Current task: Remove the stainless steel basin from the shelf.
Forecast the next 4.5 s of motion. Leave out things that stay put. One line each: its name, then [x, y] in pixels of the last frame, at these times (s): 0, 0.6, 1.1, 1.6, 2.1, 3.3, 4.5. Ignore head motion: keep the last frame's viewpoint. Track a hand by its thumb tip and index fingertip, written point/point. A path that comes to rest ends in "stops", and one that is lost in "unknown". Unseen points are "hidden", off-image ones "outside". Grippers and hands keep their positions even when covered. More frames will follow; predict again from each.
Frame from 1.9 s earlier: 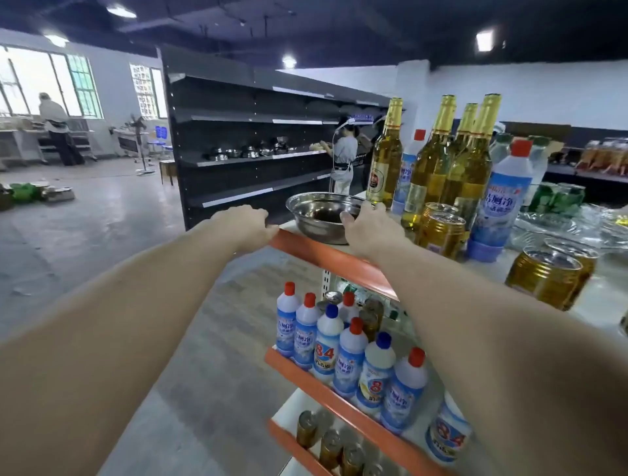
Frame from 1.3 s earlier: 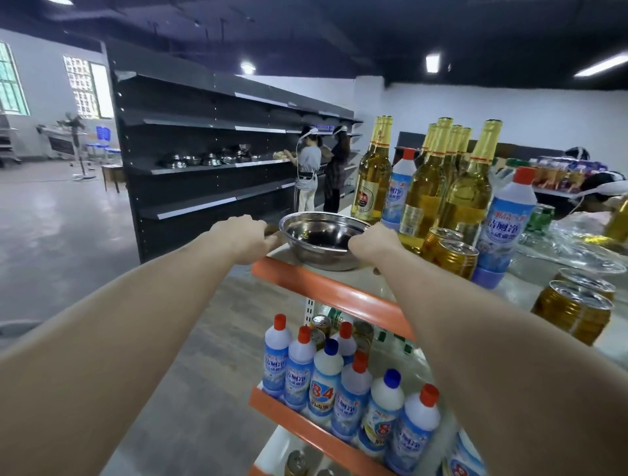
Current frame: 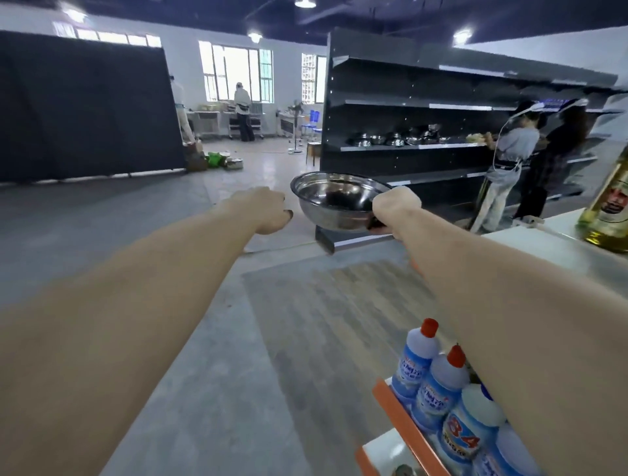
stainless steel basin: [341, 201] [329, 189] [324, 184] [344, 182] [347, 175] [388, 152] [369, 128]

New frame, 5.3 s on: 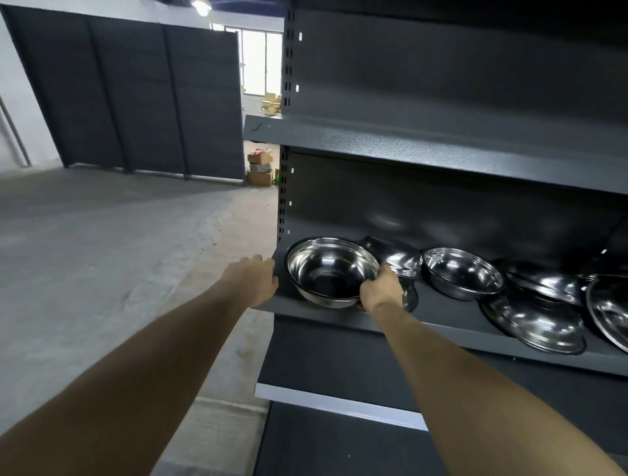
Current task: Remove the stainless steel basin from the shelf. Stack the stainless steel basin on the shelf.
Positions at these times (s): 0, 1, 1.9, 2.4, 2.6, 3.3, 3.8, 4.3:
stainless steel basin: [332, 272] [302, 253] [314, 255] stops
stainless steel basin: [394, 256] [394, 256] [394, 256] [394, 256] [391, 256] [390, 257] [395, 238] [397, 233]
left hand: [274, 272]/[266, 267] [260, 253]/[256, 248] [302, 253]/[296, 249] [367, 251]/[357, 243] [378, 250]/[366, 239] [391, 247]/[363, 237] [391, 226]/[369, 217] [383, 221]/[358, 209]
right hand: [371, 287]/[376, 265] [341, 272]/[351, 255] [349, 260]/[357, 250] [417, 260]/[429, 262] [415, 259]/[426, 265] [400, 255]/[414, 266] [412, 238]/[421, 247] [407, 259]/[436, 233]

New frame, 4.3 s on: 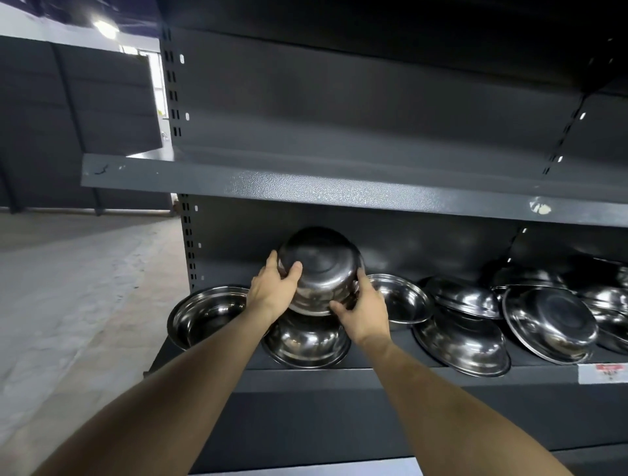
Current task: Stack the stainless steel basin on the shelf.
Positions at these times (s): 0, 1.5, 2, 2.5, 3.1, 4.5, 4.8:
stainless steel basin: [320, 270] [295, 288] [239, 292] [222, 306] [222, 313] [214, 329] [214, 329]
stainless steel basin: [307, 340] [307, 340] [307, 340] [307, 340] [307, 340] [307, 340] [312, 326]
left hand: [299, 262]/[273, 249] [245, 267]/[222, 251] [174, 283]/[152, 268] [162, 293]/[143, 281] [158, 294]/[145, 280] [302, 302]/[289, 288] [307, 302]/[292, 287]
right hand: [331, 302]/[359, 268] [337, 294]/[346, 281] [286, 293]/[290, 280] [269, 303]/[272, 292] [272, 308]/[291, 283] [350, 315]/[362, 319] [331, 316]/[349, 325]

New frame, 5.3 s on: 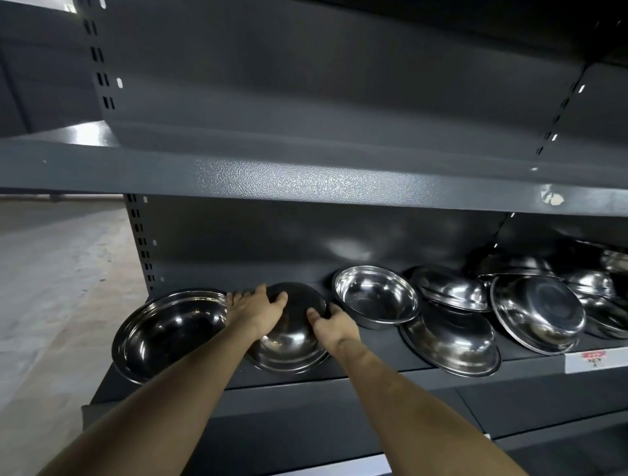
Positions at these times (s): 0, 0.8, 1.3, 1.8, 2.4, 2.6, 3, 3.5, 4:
stainless steel basin: [289, 329] [289, 281] [277, 304] [237, 310] [184, 313] [184, 324] [190, 327] [185, 338] [185, 338]
left hand: [284, 290]/[264, 281] [262, 256]/[235, 251] [255, 286]/[236, 271] [193, 285]/[162, 263] [84, 307]/[57, 289] [83, 313]/[58, 296] [96, 313]/[76, 295] [112, 316]/[95, 299] [201, 309]/[190, 291]
right hand: [309, 308]/[322, 307] [322, 278]/[328, 260] [324, 281]/[338, 283] [297, 293]/[309, 277] [247, 301]/[259, 281] [243, 308]/[254, 289] [244, 311]/[259, 288] [247, 301]/[264, 296] [303, 311]/[313, 316]

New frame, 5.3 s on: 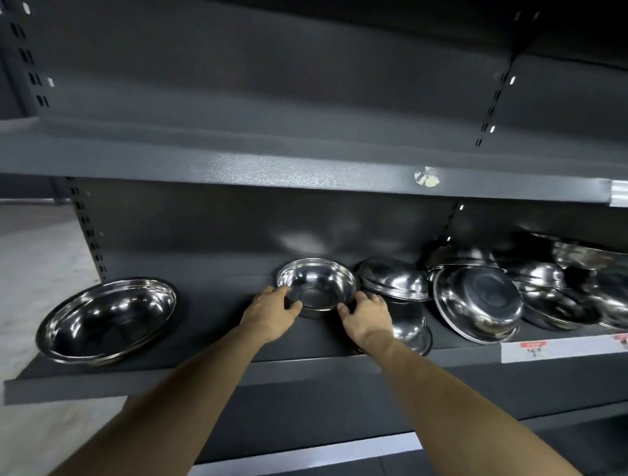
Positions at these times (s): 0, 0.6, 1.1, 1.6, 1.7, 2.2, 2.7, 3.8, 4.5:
small stainless steel basin: [316, 286] [316, 284] [312, 286] [309, 293] [310, 297] [312, 302] [317, 295] [315, 295] [311, 300]
left hand: [300, 301]/[289, 287] [298, 285]/[290, 272] [286, 283]/[275, 272] [279, 306]/[263, 292] [279, 311]/[265, 297] [277, 311]/[262, 296] [285, 314]/[274, 299] [289, 317]/[277, 296] [282, 317]/[270, 298]
right hand: [342, 304]/[355, 299] [331, 292]/[349, 284] [335, 301]/[348, 283] [335, 304]/[343, 292] [335, 304]/[340, 292] [352, 294]/[354, 283] [355, 288]/[359, 280] [356, 286]/[362, 282] [353, 298]/[354, 285]

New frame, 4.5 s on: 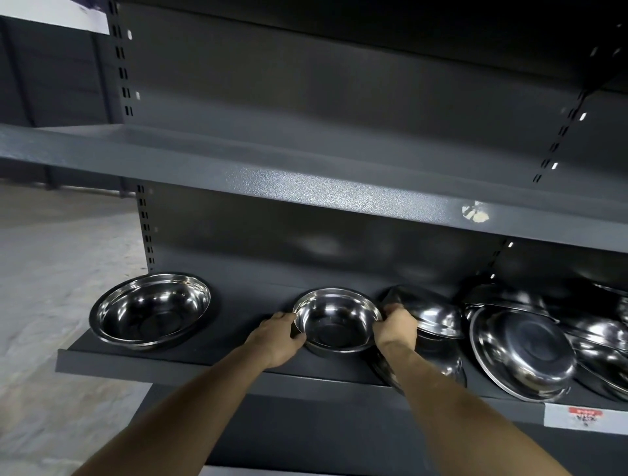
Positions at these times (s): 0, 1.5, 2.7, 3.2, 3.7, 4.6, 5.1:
small stainless steel basin: [337, 320] [294, 306] [285, 321] stops
small stainless steel basin: [428, 312] [428, 312] [428, 312] [428, 312] [421, 307] [415, 289] [381, 273]
left hand: [306, 332]/[297, 311] [241, 290]/[227, 274] [299, 309]/[289, 291] [364, 318]/[353, 299] [396, 318]/[379, 299] [380, 309]/[367, 289] [333, 292]/[318, 275]
right hand: [380, 324]/[383, 311] [338, 316]/[340, 316] [385, 326]/[389, 329] [447, 334]/[456, 339] [438, 318]/[459, 323] [448, 304]/[462, 296] [429, 283]/[425, 290]

